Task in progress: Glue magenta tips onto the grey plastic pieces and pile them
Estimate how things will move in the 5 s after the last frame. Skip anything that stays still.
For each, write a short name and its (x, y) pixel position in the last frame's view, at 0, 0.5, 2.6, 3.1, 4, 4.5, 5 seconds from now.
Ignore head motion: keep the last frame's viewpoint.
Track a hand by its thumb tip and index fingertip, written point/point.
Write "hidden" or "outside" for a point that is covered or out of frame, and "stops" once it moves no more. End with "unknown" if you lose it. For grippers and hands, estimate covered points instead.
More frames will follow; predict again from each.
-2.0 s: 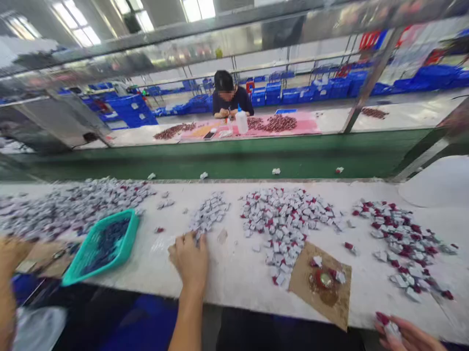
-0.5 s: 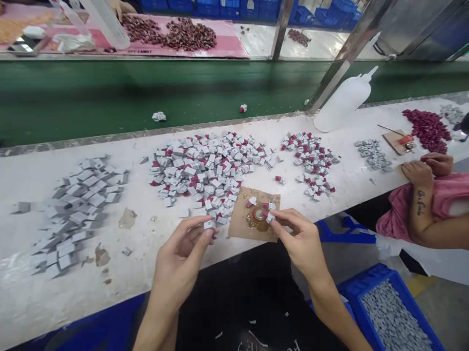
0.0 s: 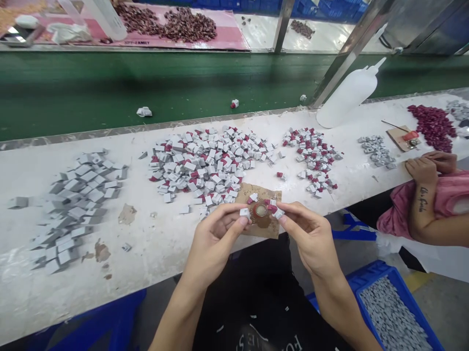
grey piece with magenta tip: (276, 211) (275, 215) (139, 102) stops
small grey plastic piece: (245, 213) (261, 212) (133, 104) stops
grey piece with magenta tip: (234, 103) (234, 103) (292, 213) (261, 212) (265, 213) (256, 212) (206, 190)
small grey plastic piece: hidden hidden hidden (150, 217) (246, 211) (249, 212) (207, 197)
left hand: (250, 214)/(249, 209) (265, 214)/(266, 209) (100, 200)/(102, 197) (163, 220)/(157, 221) (254, 216)/(254, 208) (258, 216)/(261, 210) (216, 199)/(220, 192)
right hand: (276, 214)/(273, 205) (272, 217)/(268, 208) (293, 216)/(294, 211) (272, 217)/(264, 214) (271, 216)/(270, 208) (263, 216)/(258, 209) (221, 190)/(213, 183)

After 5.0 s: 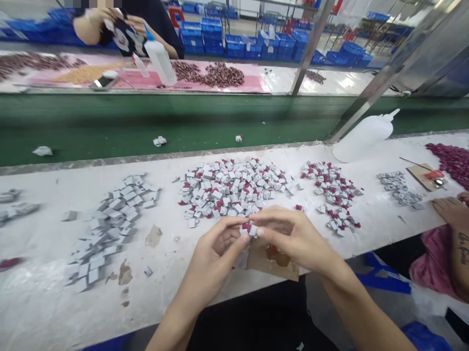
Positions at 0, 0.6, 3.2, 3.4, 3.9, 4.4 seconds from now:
grey piece with magenta tip: (251, 229) (224, 141) (203, 145) stops
small grey plastic piece: (243, 231) (221, 140) (199, 147) stops
grey piece with magenta tip: (238, 138) (231, 144) (314, 243) (315, 244) (298, 252) (300, 248)
small grey plastic piece: hidden hidden hidden (213, 251) (250, 248) (261, 249)
left hand: (248, 232)/(249, 224) (225, 133)/(217, 132) unknown
right hand: (254, 223)/(245, 215) (227, 142)/(230, 136) (311, 245)/(305, 240) (313, 247)/(306, 241) (298, 255)/(294, 252) (298, 251)/(295, 247)

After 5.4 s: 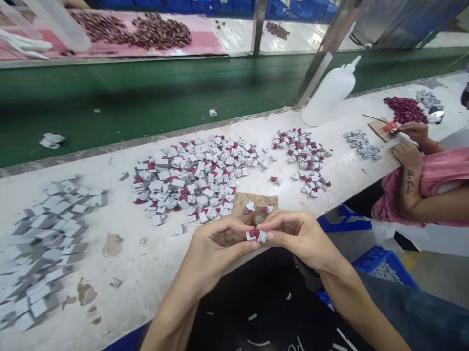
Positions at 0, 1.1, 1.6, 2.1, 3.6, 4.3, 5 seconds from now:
grey piece with magenta tip: (259, 235) hidden (174, 113) stops
small grey plastic piece: (250, 236) hidden (170, 117) stops
grey piece with magenta tip: (213, 113) hidden (284, 213) (282, 209) (269, 217) (200, 156) (167, 124)
small grey plastic piece: hidden hidden hidden hidden (254, 217) (189, 157) (157, 126)
grey piece with magenta tip: hidden (278, 100) (278, 100) (278, 100) (278, 100) (240, 111) (273, 191)
left hand: (263, 241)/(255, 236) (200, 112)/(190, 108) (41, 238)/(47, 240) (160, 243)/(153, 246) (262, 219)/(259, 213) (210, 170)/(207, 167) unknown

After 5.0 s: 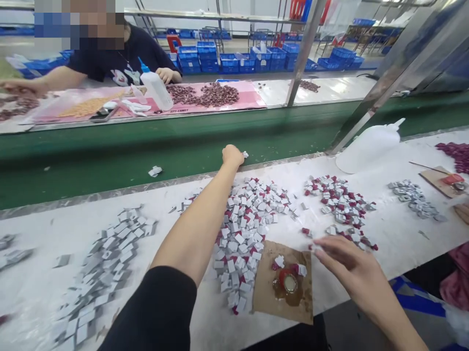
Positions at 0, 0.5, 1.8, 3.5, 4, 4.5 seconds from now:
grey piece with magenta tip: (203, 185) (169, 167) stops
small grey plastic piece: (197, 187) (164, 169) stops
grey piece with magenta tip: (314, 248) hidden (312, 298) (252, 153) (231, 160) (231, 160)
small grey plastic piece: hidden hidden (240, 302) (249, 153) (226, 162) (226, 162)

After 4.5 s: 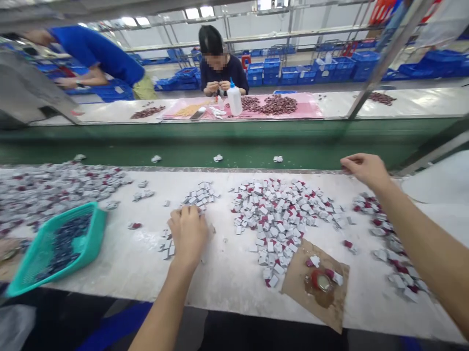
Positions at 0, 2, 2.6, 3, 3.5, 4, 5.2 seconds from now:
grey piece with magenta tip: hidden (362, 292) (343, 288) (360, 290) (350, 290) (314, 244) (253, 167)
small grey plastic piece: hidden (250, 255) (287, 268) (337, 279) (341, 283) (309, 243) (250, 169)
grey piece with magenta tip: hidden (379, 194) (379, 194) (379, 194) (379, 194) (379, 194) (316, 245)
left hand: (199, 215)/(202, 213) (249, 258)/(245, 251) (289, 273)/(276, 264) (334, 282)/(327, 272) (340, 289)/(338, 282) (308, 246)/(304, 238) (323, 253)/(318, 249)
right hand: (341, 148)/(337, 159) (360, 298)/(355, 288) (342, 294)/(335, 290) (352, 292)/(353, 285) (341, 290)/(339, 283) (309, 235)/(304, 226) (319, 264)/(320, 256)

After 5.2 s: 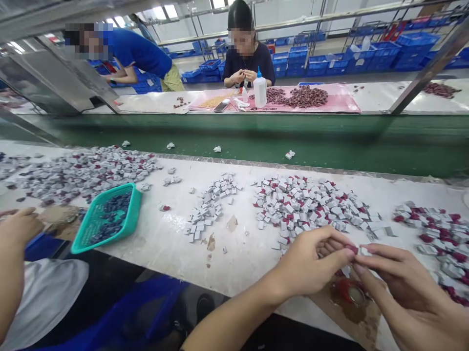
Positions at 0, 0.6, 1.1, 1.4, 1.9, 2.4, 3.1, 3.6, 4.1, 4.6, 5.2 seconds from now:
grey piece with magenta tip: (358, 251) (373, 281) (385, 305) (382, 301) (415, 301) (409, 309) (310, 160) (287, 155) stops
small grey plastic piece: hidden hidden (275, 231) (309, 251) (391, 287) (394, 298) (305, 161) (284, 157) stops
grey piece with magenta tip: hidden (462, 189) (462, 189) (462, 189) (462, 189) (462, 189) (462, 189) (365, 166) (386, 278) (391, 302) (391, 304)
left hand: (370, 262)/(359, 256) (222, 217)/(220, 212) (274, 235)/(266, 227) (304, 253)/(297, 244) (379, 288)/(370, 280) (384, 300)/(381, 294) (303, 162)/(299, 159) (288, 159)/(282, 154) (235, 191)/(233, 189) (249, 219)/(248, 217) (259, 222)/(258, 217)

